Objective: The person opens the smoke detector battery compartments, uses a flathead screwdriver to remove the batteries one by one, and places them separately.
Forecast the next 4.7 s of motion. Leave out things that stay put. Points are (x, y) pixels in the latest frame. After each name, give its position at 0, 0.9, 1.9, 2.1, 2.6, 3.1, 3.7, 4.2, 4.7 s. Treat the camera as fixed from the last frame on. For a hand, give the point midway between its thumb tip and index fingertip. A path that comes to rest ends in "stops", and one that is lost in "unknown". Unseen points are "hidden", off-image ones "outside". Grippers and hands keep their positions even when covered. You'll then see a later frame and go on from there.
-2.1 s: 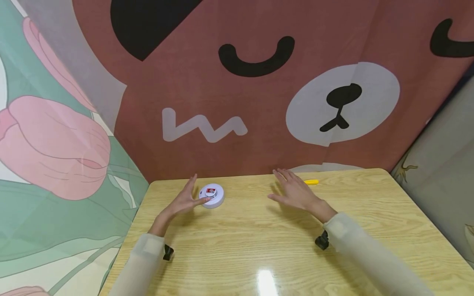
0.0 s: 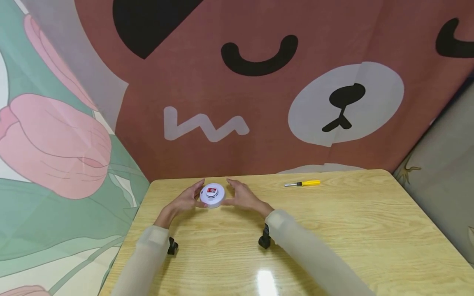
round white smoke detector: (213, 195) (212, 195) (232, 200) (239, 201) (254, 205) (263, 210) (267, 204) (267, 207) (266, 209)
left hand: (208, 193) (210, 196) (232, 201) (239, 202) (255, 207) (263, 209) (265, 201) stops
right hand: (225, 192) (219, 195) (239, 199) (246, 201) (261, 206) (271, 210) (273, 204) stops

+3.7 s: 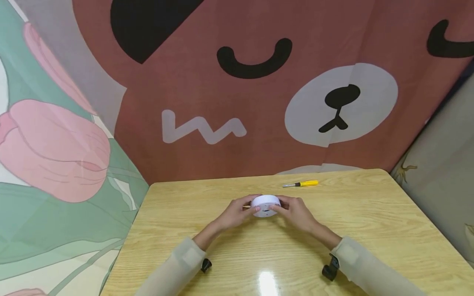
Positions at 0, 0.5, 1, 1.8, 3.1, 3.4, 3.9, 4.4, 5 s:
left hand: (263, 202) (262, 197) (261, 201) (262, 205) (264, 208) (262, 212) stops

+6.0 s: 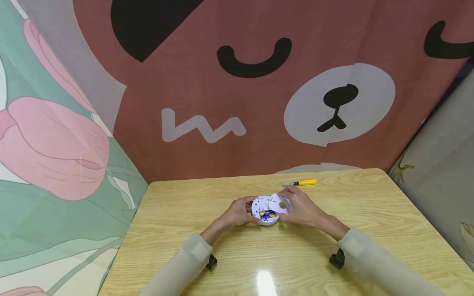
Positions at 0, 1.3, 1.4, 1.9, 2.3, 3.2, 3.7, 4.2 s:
white cover plate with a hole: (280, 205) (316, 199) (319, 199) (336, 198) (342, 201) (340, 202) (356, 203) (356, 203)
right hand: (281, 206) (319, 200) (322, 200) (339, 200) (347, 202) (337, 194) (330, 190) (318, 189)

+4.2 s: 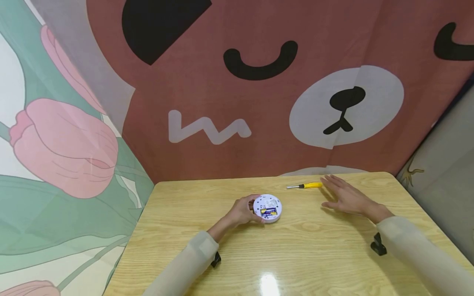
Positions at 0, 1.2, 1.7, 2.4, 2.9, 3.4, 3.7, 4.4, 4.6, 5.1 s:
yellow-handled screwdriver: (304, 186) (304, 186) (304, 186) (302, 188) (302, 187) (305, 184) (305, 185) (302, 187) (300, 188) (295, 194)
right hand: (324, 192) (308, 190) (305, 188) (304, 187) (305, 187) (308, 186) (310, 185) (305, 189) (303, 190) (298, 195)

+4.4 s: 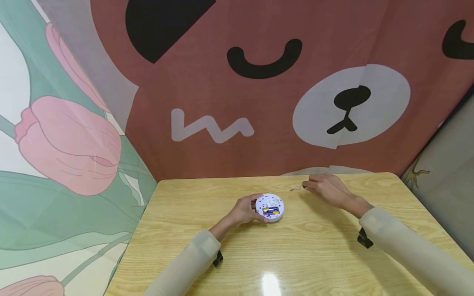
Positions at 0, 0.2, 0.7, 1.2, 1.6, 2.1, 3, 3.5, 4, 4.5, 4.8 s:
yellow-handled screwdriver: (305, 187) (303, 188) (298, 194) (292, 201) (289, 203) (285, 205) (290, 205) (294, 207) stops
right hand: (308, 189) (306, 190) (300, 195) (296, 201) (294, 202) (293, 203) (294, 206) (294, 208) stops

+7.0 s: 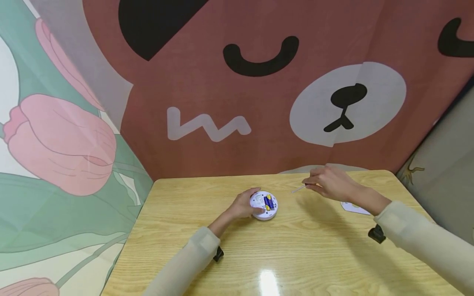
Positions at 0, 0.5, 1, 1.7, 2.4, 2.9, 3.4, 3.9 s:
yellow-handled screwdriver: (307, 186) (301, 188) (293, 189) (282, 192) (277, 195) (275, 195) (278, 196) (284, 197)
right hand: (308, 187) (304, 188) (296, 188) (287, 192) (284, 193) (282, 191) (287, 195) (286, 198)

